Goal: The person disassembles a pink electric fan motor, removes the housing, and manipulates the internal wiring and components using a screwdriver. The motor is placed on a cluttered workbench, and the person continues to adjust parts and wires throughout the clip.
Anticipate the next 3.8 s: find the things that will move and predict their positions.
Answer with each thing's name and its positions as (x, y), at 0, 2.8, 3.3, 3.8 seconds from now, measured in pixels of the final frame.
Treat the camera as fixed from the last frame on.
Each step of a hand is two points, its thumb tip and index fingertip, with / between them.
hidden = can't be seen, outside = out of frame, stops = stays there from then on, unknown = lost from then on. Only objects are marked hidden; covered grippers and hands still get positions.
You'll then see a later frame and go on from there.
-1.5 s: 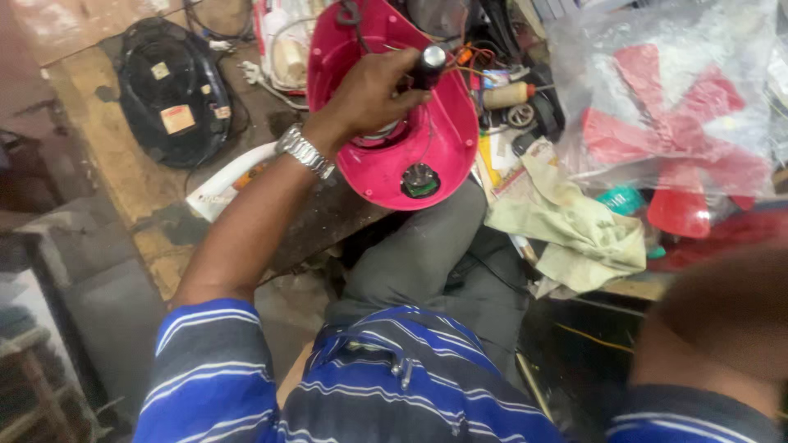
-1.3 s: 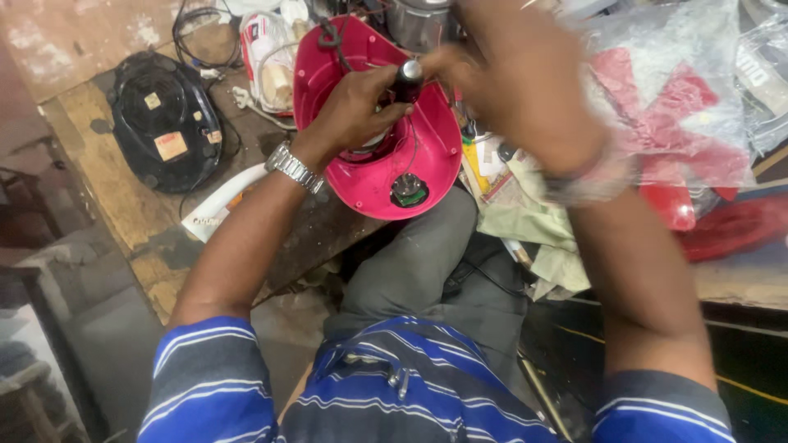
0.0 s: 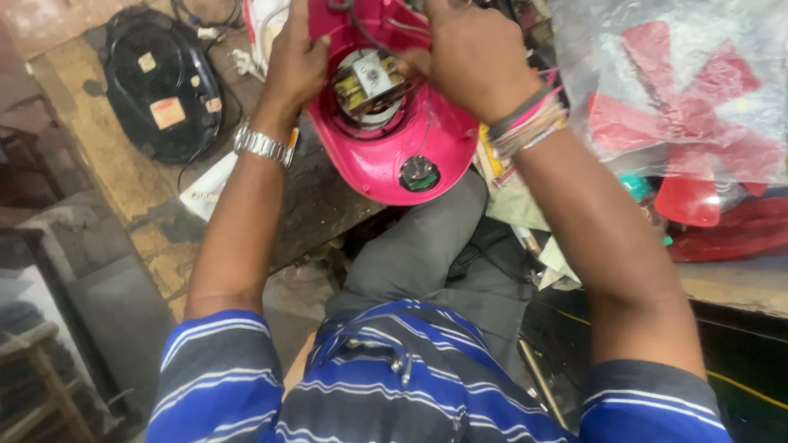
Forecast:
pink motor housing: (392, 101) hidden hidden (388, 118)
right hand: (398, 57)/(428, 29) (365, 101)/(384, 66) (365, 101)/(385, 64) (336, 119)/(347, 76)

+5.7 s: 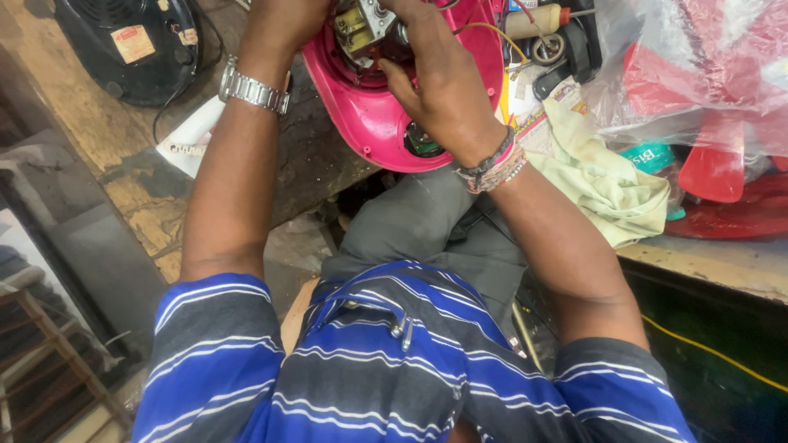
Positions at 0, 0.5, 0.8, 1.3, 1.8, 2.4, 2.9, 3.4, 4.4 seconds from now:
pink motor housing: hidden hidden hidden (400, 64) (397, 60) (393, 57) (392, 42) stops
right hand: (386, 65)/(395, 6) (376, 67)/outside (354, 48)/(356, 26) (342, 26)/(346, 37) (341, 44)/(342, 15) (355, 64)/(347, 44) (342, 57)/(336, 36) (351, 48)/(343, 34) (354, 63)/(356, 24)

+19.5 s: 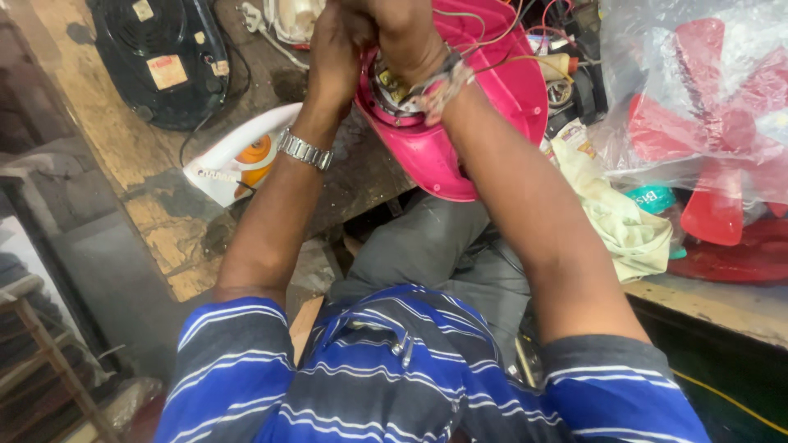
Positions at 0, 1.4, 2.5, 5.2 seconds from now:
left hand: (352, 4)/(369, 14) outside outside (349, 14)/(354, 18)
right hand: outside/(357, 14) (368, 16)/(377, 8) (369, 9)/outside unknown

